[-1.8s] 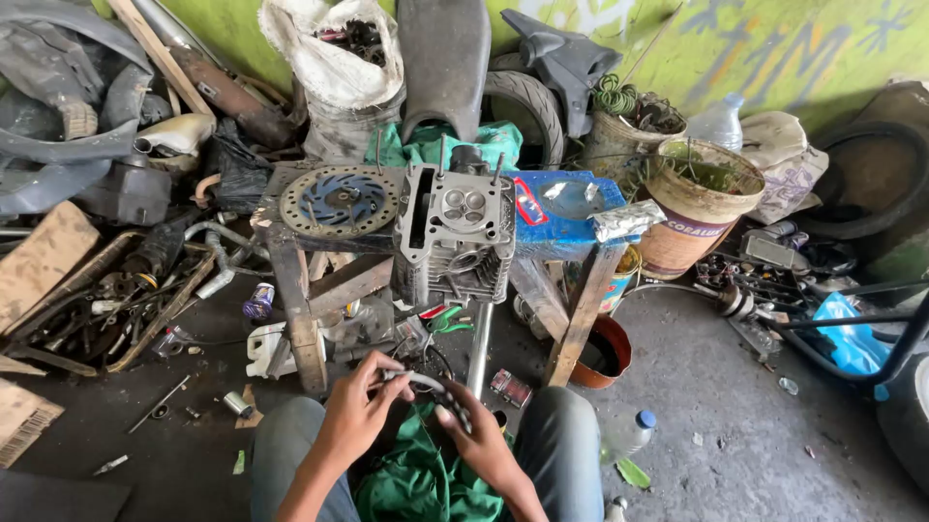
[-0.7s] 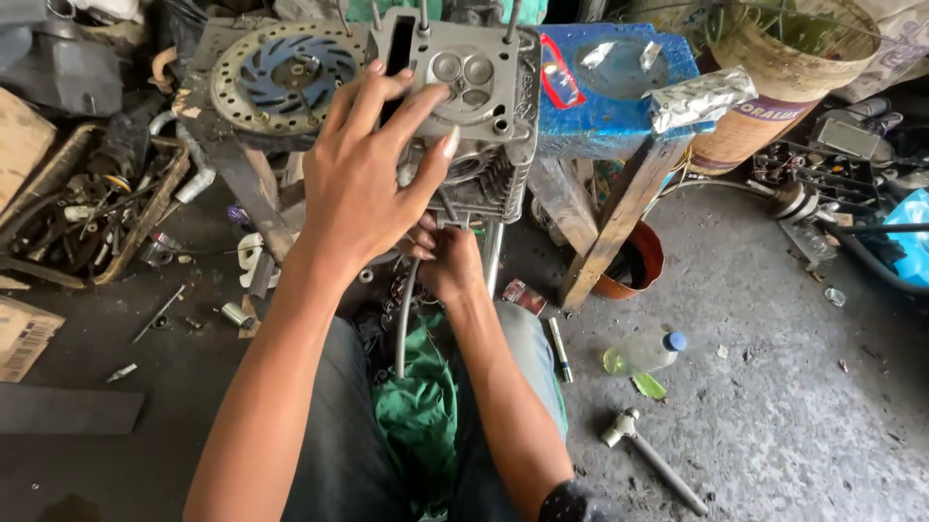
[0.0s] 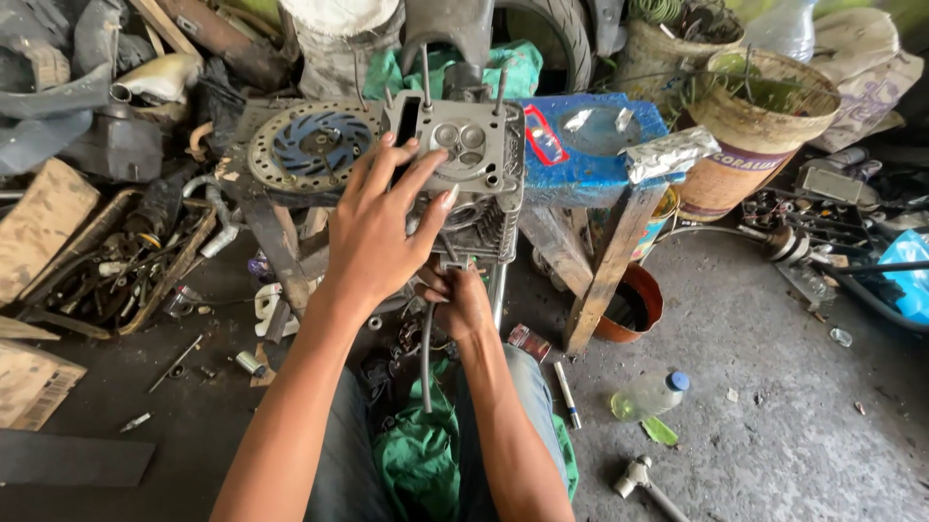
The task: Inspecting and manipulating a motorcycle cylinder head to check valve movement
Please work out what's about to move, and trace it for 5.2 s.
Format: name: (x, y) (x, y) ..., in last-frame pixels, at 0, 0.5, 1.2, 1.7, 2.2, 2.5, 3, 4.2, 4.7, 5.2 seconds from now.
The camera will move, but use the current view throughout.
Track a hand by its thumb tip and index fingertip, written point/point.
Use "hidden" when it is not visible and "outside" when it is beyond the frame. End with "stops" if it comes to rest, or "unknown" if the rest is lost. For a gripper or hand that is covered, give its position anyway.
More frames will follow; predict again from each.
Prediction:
grey rubber hose: (427, 352) (417, 358) (430, 356) (437, 333) (453, 328) (455, 328) (456, 319) hidden hidden hidden
left hand: (454, 190)/(445, 157) (453, 188)/(443, 153) (453, 191)/(444, 158) (446, 195)/(441, 160) (465, 229)/(444, 154) (461, 224)/(451, 153) (457, 221)/(440, 153) (453, 225)/(447, 153) (450, 224)/(447, 156) (443, 223)/(445, 153)
right hand: (435, 267)/(450, 262) (436, 270)/(444, 267) (439, 257)/(445, 255) (447, 251)/(445, 250) (451, 269)/(451, 260) (441, 269)/(435, 264) (464, 283)/(461, 264) (442, 276)/(437, 262) (445, 281)/(441, 267) (438, 272)/(435, 258)

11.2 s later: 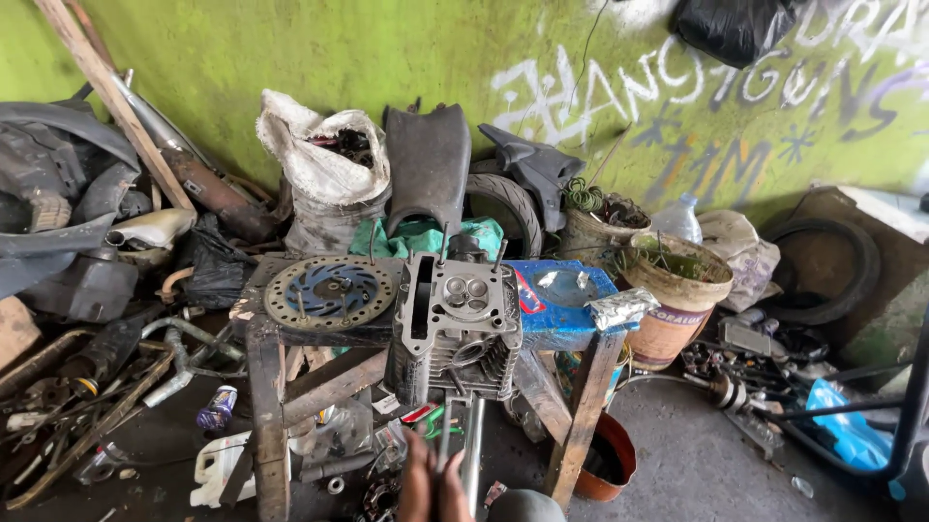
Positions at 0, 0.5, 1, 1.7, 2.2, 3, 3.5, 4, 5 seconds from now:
grey rubber hose: (444, 436) (439, 435) (455, 415) (448, 504) outside outside hidden hidden hidden
dark grey rag: hidden hidden hidden hidden hidden hidden (431, 512) (489, 465) (475, 258)
left hand: (376, 465)/(393, 442) (409, 444)/(427, 420) (461, 437)/(459, 418) (442, 419)/(445, 413) (442, 501)/(446, 508) outside (412, 474)/(413, 462) (478, 482)/(471, 466) (458, 368)/(407, 325)

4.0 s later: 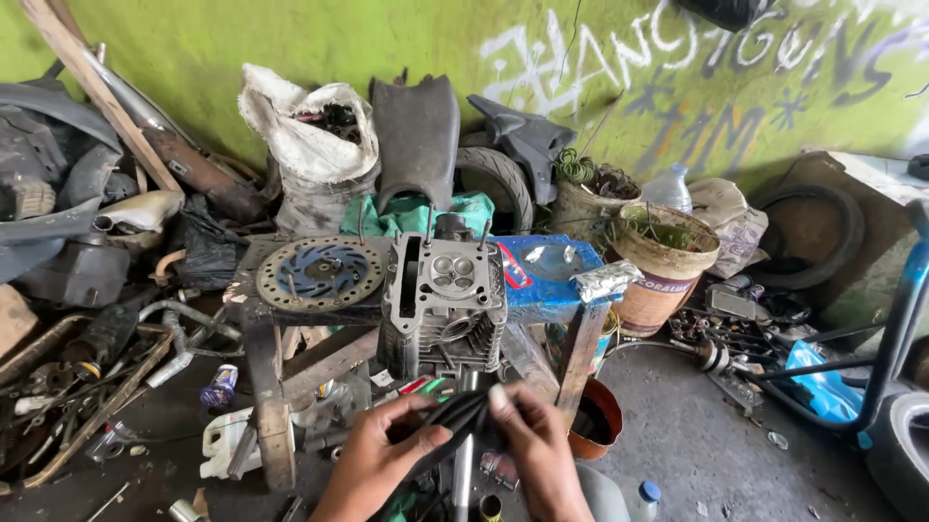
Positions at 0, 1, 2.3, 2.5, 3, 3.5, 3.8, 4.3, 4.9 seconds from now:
dark grey rag: (462, 421) (447, 224) (439, 228) (438, 226) (456, 261) (445, 258) (460, 267) (462, 266) (503, 267)
left hand: (450, 436)/(445, 423) (431, 331)/(381, 291) (423, 325)/(375, 292) (424, 324)/(374, 292) (426, 324)/(375, 289) (430, 329)/(382, 294) (433, 333)/(387, 295) (440, 334)/(391, 293) (438, 326)/(390, 300)
right hand: (500, 398)/(488, 411) (439, 257)/(442, 247) (414, 258)/(431, 257) (424, 262)/(448, 281) (426, 300)/(436, 305) (442, 294)/(454, 294) (445, 303)/(457, 301) (447, 298)/(460, 302) (491, 285)/(497, 303)

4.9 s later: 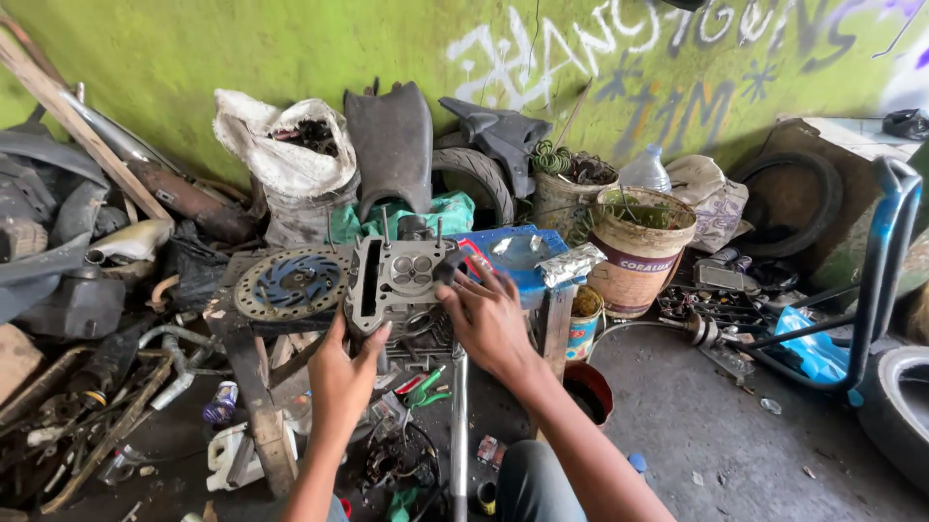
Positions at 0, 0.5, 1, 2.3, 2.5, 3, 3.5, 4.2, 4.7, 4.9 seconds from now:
dark grey rag: (450, 268) (446, 265) (433, 257) (440, 257) (441, 263) (431, 278) (453, 263) (461, 259) (450, 242) (452, 234)
left hand: (391, 329)/(349, 308) (378, 326)/(342, 306) (370, 324)/(335, 301) (375, 329)/(340, 303) (372, 331)/(334, 304) (375, 332)/(339, 302) (377, 331)/(341, 304) (380, 330)/(342, 301) stops
right hand: (437, 286)/(449, 302) (446, 291)/(446, 280) (437, 275)/(444, 272) (441, 256)/(449, 269) (441, 283)/(441, 281) (445, 264)/(480, 250) (445, 236)/(467, 247) (441, 238)/(447, 240) (415, 240)/(435, 223) (428, 237)/(430, 209)

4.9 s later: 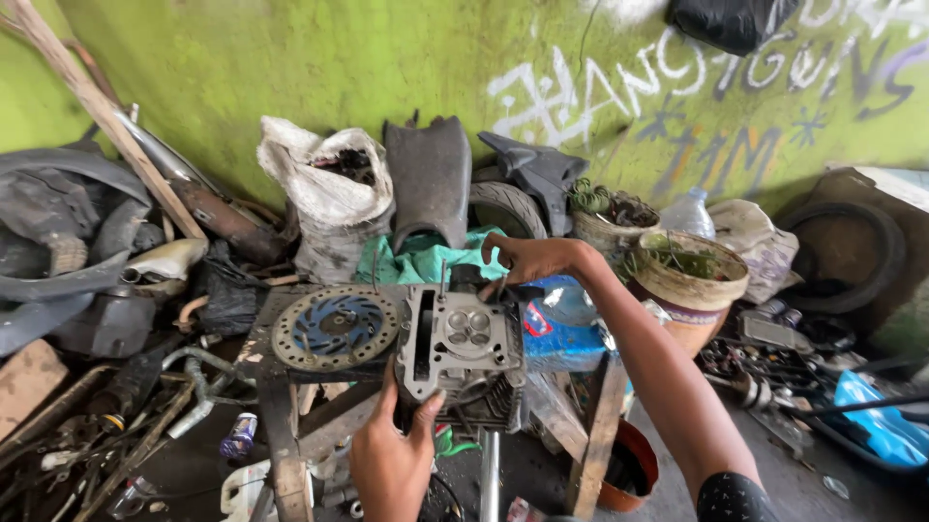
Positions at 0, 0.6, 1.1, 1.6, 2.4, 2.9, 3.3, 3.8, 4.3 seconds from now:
dark grey rag: (511, 291) (478, 288) (476, 299) (471, 288) (478, 275) (522, 299) (500, 336) (501, 370) (479, 332)
left hand: (437, 398)/(393, 361) (437, 393)/(390, 357) (436, 410)/(390, 368) (437, 447)/(389, 386) (432, 380)/(385, 350) (439, 384)/(395, 353) (440, 390)/(391, 354) stops
right hand: (487, 296)/(486, 261) (452, 297)/(456, 258) (451, 302)/(444, 263) (452, 281)/(454, 266) (461, 271)/(451, 253) (520, 290)/(521, 292) (507, 311)/(536, 317) (512, 338)/(541, 338) (463, 316)/(528, 285)

